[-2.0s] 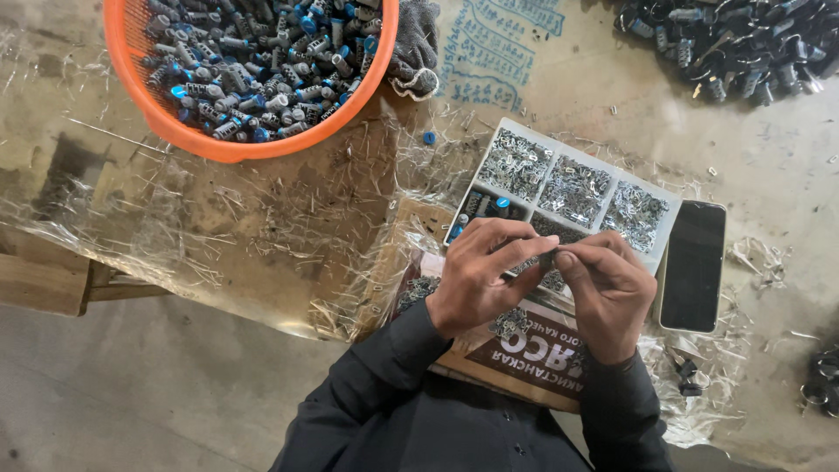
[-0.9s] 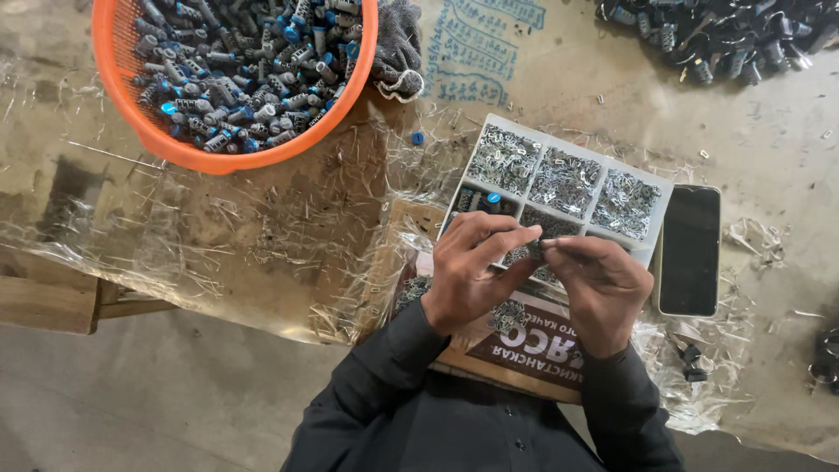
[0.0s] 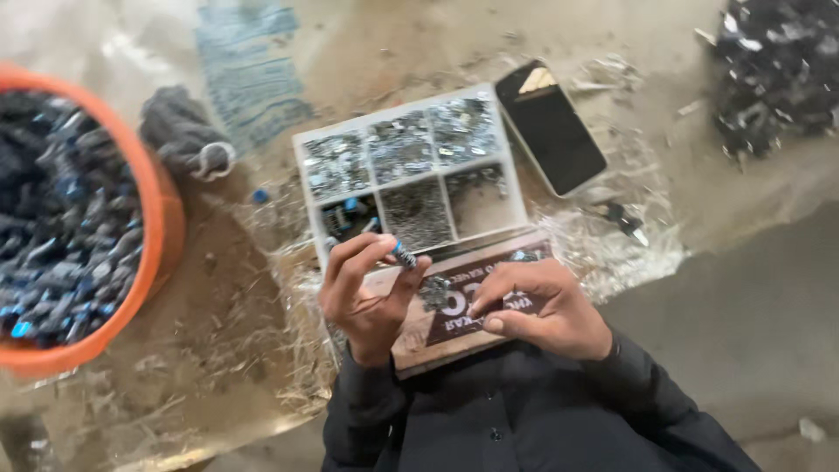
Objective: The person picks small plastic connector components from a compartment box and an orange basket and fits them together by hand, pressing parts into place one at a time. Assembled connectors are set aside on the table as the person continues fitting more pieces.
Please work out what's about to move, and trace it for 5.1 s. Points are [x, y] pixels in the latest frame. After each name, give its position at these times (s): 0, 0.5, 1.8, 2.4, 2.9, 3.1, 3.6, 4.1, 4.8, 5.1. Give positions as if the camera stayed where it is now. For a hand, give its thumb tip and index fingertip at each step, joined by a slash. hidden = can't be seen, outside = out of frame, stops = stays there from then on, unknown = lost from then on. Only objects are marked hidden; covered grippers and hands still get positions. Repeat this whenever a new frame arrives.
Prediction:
grey slotted cylinder with blue cap: [404, 256] [508, 322] [447, 367] [481, 368] [490, 364] [491, 355] [485, 351] [491, 351] [503, 351] [506, 353]
left hand: [425, 258]/[392, 242] [511, 346]/[514, 330] [464, 374]/[436, 352] [497, 385]/[472, 352] [496, 377]/[478, 347] [493, 367]/[480, 342] [496, 364]/[477, 336] [502, 363]/[484, 335] stops
right hand: [490, 322]/[483, 309] [513, 345]/[518, 312] [512, 364]/[494, 354] [529, 322]/[521, 311] [497, 356]/[503, 345] [503, 343]/[508, 335] [519, 332]/[531, 294] [523, 366]/[517, 354] [520, 345]/[517, 334] [523, 342]/[522, 331]

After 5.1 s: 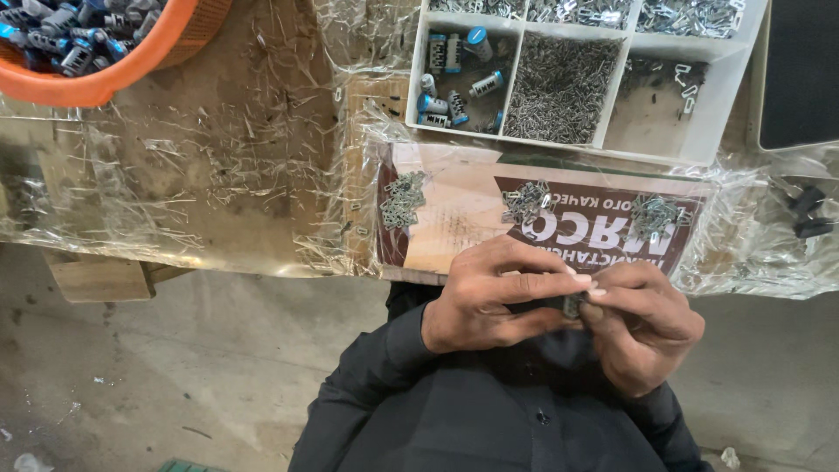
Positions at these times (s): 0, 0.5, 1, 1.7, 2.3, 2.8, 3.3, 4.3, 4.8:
grey slotted cylinder with blue cap: [572, 304] [500, 269] [532, 290] [555, 295] [558, 294] [553, 298] [518, 271] [557, 286] [544, 301]
left hand: [566, 319]/[578, 283] [509, 289]/[498, 246] [535, 310]/[533, 271] [554, 307]/[559, 271] [551, 311]/[563, 275] [550, 310]/[558, 276] [524, 292]/[515, 254] [555, 304]/[558, 263] [542, 317]/[541, 282]
right hand: [589, 299]/[597, 288] [546, 285]/[561, 257] [559, 321]/[567, 314] [562, 291]/[578, 285] [570, 297]/[580, 289] [562, 295]/[566, 267] [530, 290]/[553, 231] [579, 278]/[580, 282] [573, 296]/[566, 267]

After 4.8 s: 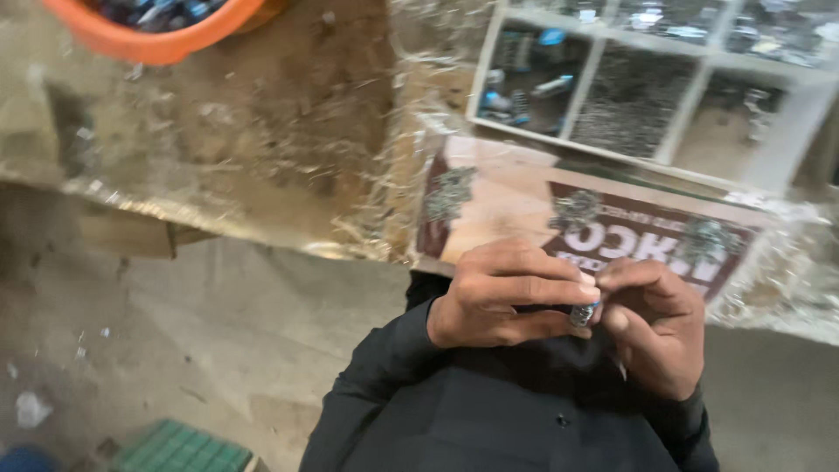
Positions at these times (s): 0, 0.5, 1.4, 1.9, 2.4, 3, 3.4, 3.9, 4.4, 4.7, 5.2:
grey slotted cylinder with blue cap: [583, 312] [420, 259] [590, 307] [591, 307] [598, 316] [601, 308] [611, 315] [610, 305] [596, 269] [605, 246] [609, 244]
black-headed key: hidden hidden hidden hidden hidden hidden hidden hidden outside outside [639, 239]
left hand: [578, 328]/[585, 292] [439, 272]/[405, 247] [580, 321]/[594, 285] [583, 322]/[596, 285] [588, 330]/[606, 295] [597, 325]/[611, 292] [600, 334]/[620, 294] [599, 323]/[611, 281] [576, 277]/[599, 259] [595, 260]/[612, 240] [601, 248]/[614, 230]
right hand: [610, 310]/[605, 281] [486, 276]/[497, 215] [600, 310]/[620, 311] [599, 311]/[615, 311] [627, 313]/[650, 299] [597, 322]/[606, 307] [628, 327]/[634, 323] [628, 335]/[631, 298] [807, 259]/outside [821, 261]/outside [639, 250]/[647, 230]

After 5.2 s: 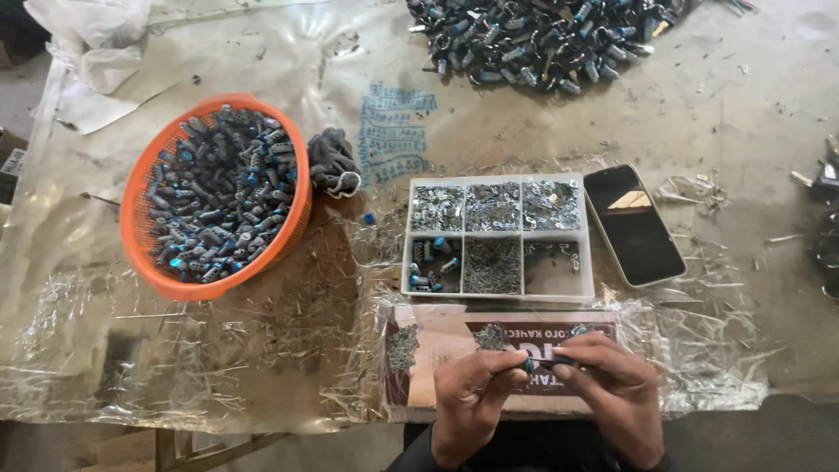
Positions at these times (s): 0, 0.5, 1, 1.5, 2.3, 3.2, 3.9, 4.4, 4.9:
grey slotted cylinder with blue cap: [524, 366] [526, 366] [505, 374] hidden hidden hidden hidden hidden hidden
grey slotted cylinder with blue cap: hidden hidden hidden hidden hidden hidden [477, 291] [525, 287] [501, 263]
black-headed key: [558, 362] [543, 365] [529, 378] hidden hidden hidden hidden hidden hidden
left hand: [521, 370]/[522, 354] [519, 372]/[516, 354] [494, 380]/[475, 363] [428, 355]/[416, 335] [422, 282]/[424, 260] [435, 271]/[435, 255] [477, 301]/[482, 275] [524, 309]/[523, 267] [511, 283]/[498, 246]
right hand: [564, 371]/[560, 353] [544, 363]/[536, 354] [530, 381]/[525, 371] [540, 316]/[537, 289] [783, 202]/[788, 204] [720, 314]/[726, 302] [694, 310]/[706, 304] [530, 294]/[536, 283] [511, 279]/[511, 256]

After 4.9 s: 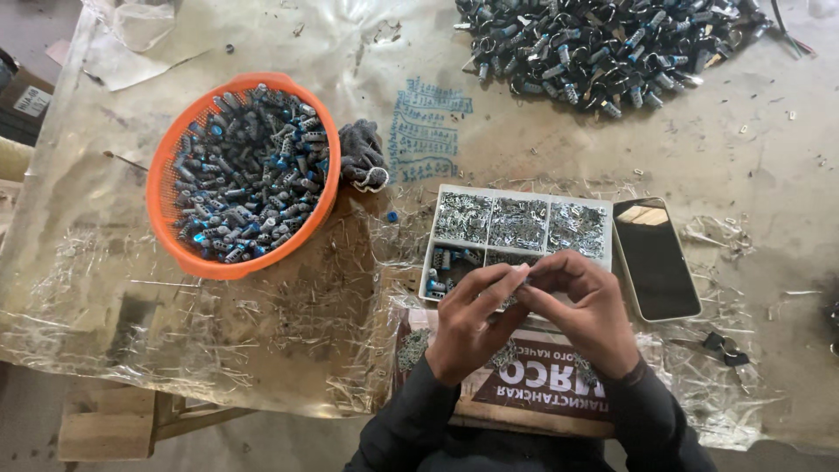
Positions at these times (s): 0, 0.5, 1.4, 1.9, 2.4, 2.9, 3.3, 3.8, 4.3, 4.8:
grey slotted cylinder with blue cap: [522, 281] [501, 267] [514, 281] [517, 280] [507, 276] [509, 272] [514, 276] [496, 261] [513, 273] [510, 274]
left hand: [530, 303]/[523, 266] [507, 284]/[493, 252] [514, 294]/[507, 269] [511, 293]/[511, 266] [509, 293]/[499, 261] [512, 289]/[501, 258] [513, 290]/[505, 260] [511, 280]/[495, 247] [509, 286]/[498, 258] [510, 288]/[498, 258]
right hand: [528, 296]/[531, 273] [523, 266]/[531, 261] [530, 279]/[529, 276] [530, 284]/[531, 278] [520, 282]/[525, 263] [528, 274]/[526, 274] [530, 274]/[529, 268] [524, 272]/[531, 267] [534, 271]/[531, 260] [527, 277]/[522, 272]

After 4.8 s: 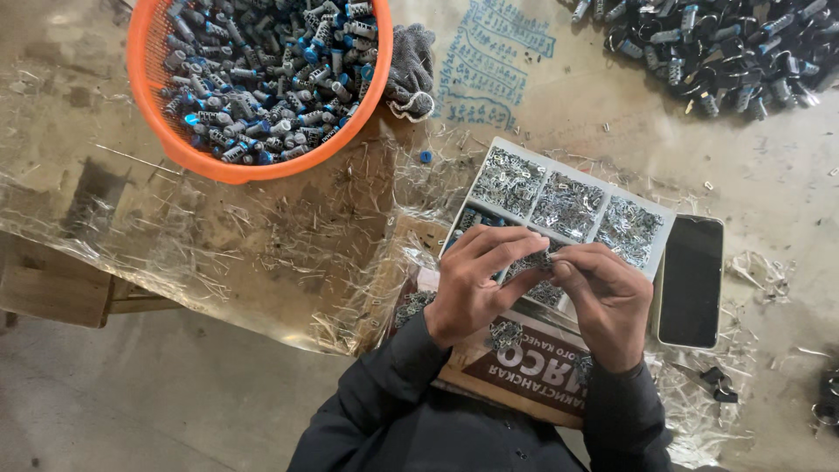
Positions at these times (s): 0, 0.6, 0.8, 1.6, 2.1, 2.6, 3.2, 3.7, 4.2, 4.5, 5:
left hand: [540, 273]/[542, 241] [543, 274]/[547, 243] [543, 273]/[549, 244] [544, 273]/[552, 239] [537, 268]/[550, 238] [544, 278]/[556, 251] [544, 274]/[550, 242] [548, 274]/[551, 244] [541, 270]/[552, 246] [542, 271]/[552, 245] [541, 268]/[547, 240]
right hand: [559, 265]/[555, 258] [565, 264]/[560, 259] [563, 263]/[559, 258] [568, 248]/[574, 243] [558, 258]/[563, 254] [567, 268]/[581, 260] [549, 261]/[558, 252] [564, 261]/[568, 253] [559, 262]/[565, 253] [567, 260]/[570, 255] [562, 271]/[566, 258]

